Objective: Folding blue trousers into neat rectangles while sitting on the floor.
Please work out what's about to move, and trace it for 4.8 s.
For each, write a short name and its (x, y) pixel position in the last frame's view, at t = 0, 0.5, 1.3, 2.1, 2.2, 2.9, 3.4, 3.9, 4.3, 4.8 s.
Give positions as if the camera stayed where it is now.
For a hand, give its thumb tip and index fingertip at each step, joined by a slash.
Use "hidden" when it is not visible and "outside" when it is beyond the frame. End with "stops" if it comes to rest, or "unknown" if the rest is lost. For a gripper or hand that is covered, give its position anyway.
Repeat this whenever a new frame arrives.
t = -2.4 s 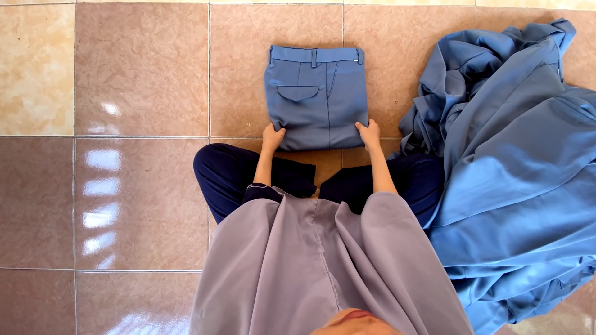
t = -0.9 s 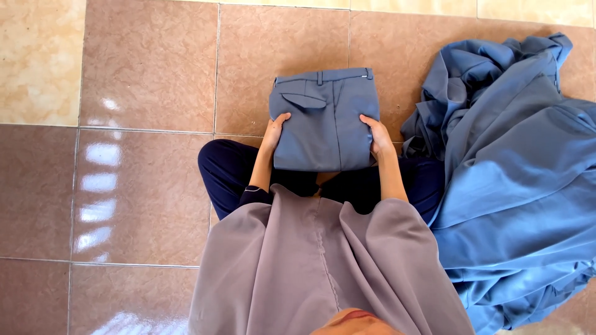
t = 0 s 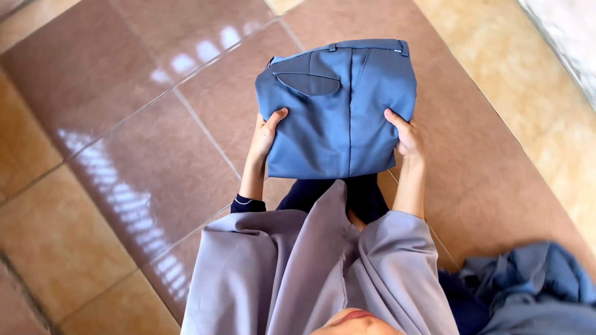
blue trousers: (335, 110) (235, 120) (247, 127) (248, 126) (249, 125) (269, 126) stops
left hand: (292, 106)/(275, 98) (215, 146)/(217, 153) (244, 168)/(226, 162) (266, 150)/(244, 134) (266, 149)/(244, 134) (321, 115)/(306, 91) (422, 147)/(424, 117) (507, 242)/(526, 216) outside/(541, 318) outside
right hand: (386, 110)/(393, 98) (279, 108)/(287, 96) (290, 122)/(295, 105) (278, 133)/(278, 116) (279, 133)/(278, 116) (333, 105)/(343, 82) (449, 156)/(476, 143) (526, 269)/(561, 277) outside outside

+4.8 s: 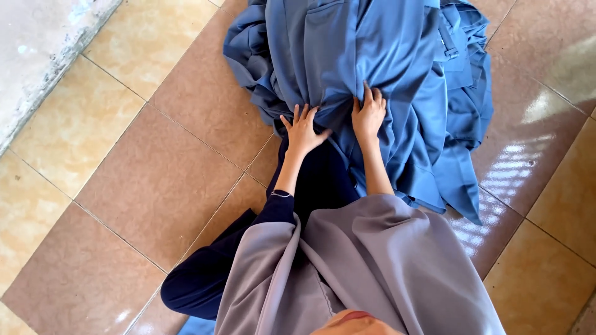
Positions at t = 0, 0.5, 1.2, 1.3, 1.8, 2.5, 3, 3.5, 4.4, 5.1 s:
blue trousers: (349, 56) (328, 78) (265, 101) (263, 96) (155, 141) (189, 174) (191, 182) (193, 183) (192, 184) (173, 189)
left hand: (329, 132)/(318, 107) (307, 131)/(292, 108) (241, 146)/(219, 115) (223, 157)/(197, 127) (169, 223)/(135, 206) (206, 192)/(192, 194) (203, 184)/(181, 186) (190, 199)/(188, 193) (215, 185)/(194, 182) (126, 233)/(112, 234)
right hand: (356, 98)/(365, 83) (304, 145)/(300, 125) (302, 114)/(298, 103) (290, 99)/(286, 87) (175, 109)/(168, 95) (225, 163)/(233, 147) (227, 164)/(234, 137) (219, 175)/(229, 159) (218, 179)/(225, 163) (178, 145)/(179, 137)

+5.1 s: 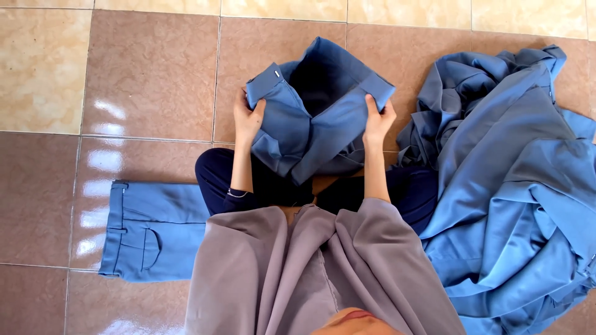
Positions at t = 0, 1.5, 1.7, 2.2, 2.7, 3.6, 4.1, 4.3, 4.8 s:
blue trousers: (315, 112) (293, 97) (292, 97) (289, 98) (285, 98) (308, 70) (304, 96) stops
left hand: (260, 100)/(255, 90) (275, 46)/(269, 47) (272, 41)/(263, 39) (256, 42)/(248, 39) (242, 44)/(225, 32) (185, 94)/(181, 93) (293, 139)/(290, 128) (308, 151)/(312, 132) (314, 117)/(320, 102)
right hand: (366, 95)/(374, 91) (272, 151)/(292, 145) (280, 147)/(296, 148) (295, 155)/(293, 153) (281, 151)/(291, 152) (360, 119)/(366, 119) (345, 137)/(346, 132) (341, 138)/(340, 134) (335, 130)/(341, 129)

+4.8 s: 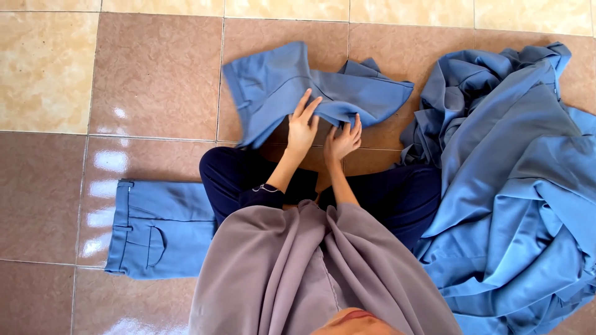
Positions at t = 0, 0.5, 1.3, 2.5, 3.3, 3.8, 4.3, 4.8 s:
blue trousers: (307, 91) (317, 91) (296, 72) (283, 90) (241, 91) stops
left hand: (315, 114)/(321, 99) (288, 79)/(296, 61) (219, 44)/(184, 24) (278, 129)/(253, 106) (270, 135)/(267, 126) (267, 128)/(264, 125) (269, 138)/(268, 130) (270, 135)/(267, 132)
right hand: (336, 127)/(342, 126) (382, 119)/(393, 114) (446, 81)/(449, 65) (371, 144)/(371, 133) (373, 132)/(378, 125) (382, 129)/(385, 120) (381, 131)/(394, 131) (381, 128)/(391, 125)

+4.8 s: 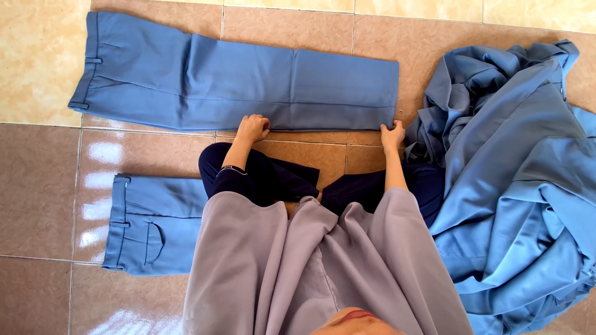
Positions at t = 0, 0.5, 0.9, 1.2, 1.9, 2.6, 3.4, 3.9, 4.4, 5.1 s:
blue trousers: (237, 84) (259, 86) (273, 93) (268, 93) (257, 90) (243, 87) (316, 95) (323, 94) (330, 98) (315, 98)
left hand: (269, 130)/(266, 128) (275, 131)/(270, 115) (307, 146)/(306, 127) (325, 129)/(322, 126) (297, 109)/(294, 100) (250, 117)/(238, 106) (262, 113)/(240, 98) (272, 117)/(247, 105) (281, 111)/(281, 107) (292, 115)/(290, 115)
right hand: (382, 125)/(393, 122) (422, 110)/(432, 108) (408, 105)/(416, 97) (351, 127)/(352, 123) (360, 116)/(365, 112) (337, 130)/(338, 122) (416, 119)/(423, 120) (440, 106)/(448, 104) (364, 111)/(366, 103) (290, 133)/(288, 124)

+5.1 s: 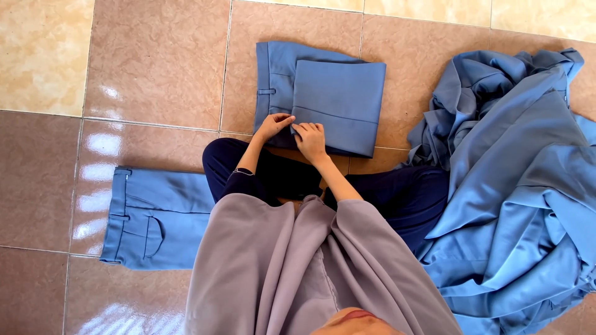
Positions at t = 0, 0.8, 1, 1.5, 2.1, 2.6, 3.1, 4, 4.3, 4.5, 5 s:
blue trousers: (320, 100) (303, 98) (306, 100) (324, 88) (326, 88) (326, 88) (323, 93) (324, 95) (340, 98) (362, 85) (348, 86)
left hand: (297, 116)/(294, 116) (274, 113)/(268, 114) (298, 147)/(290, 144) (277, 114)/(273, 111) (287, 122)/(273, 111) (289, 116)/(282, 114) (284, 122)/(275, 122) (310, 132)/(295, 109) (331, 128)/(313, 111) (346, 123)/(347, 110) (281, 113)/(284, 113)
right hand: (294, 134)/(292, 125) (339, 129)/(341, 113) (342, 134)/(348, 123) (345, 131)/(345, 125) (344, 139)/(355, 128) (348, 129)/(351, 124) (353, 135)/(353, 135) (352, 132)/(358, 126) (368, 122)/(372, 108) (363, 98)/(366, 86) (300, 135)/(303, 121)

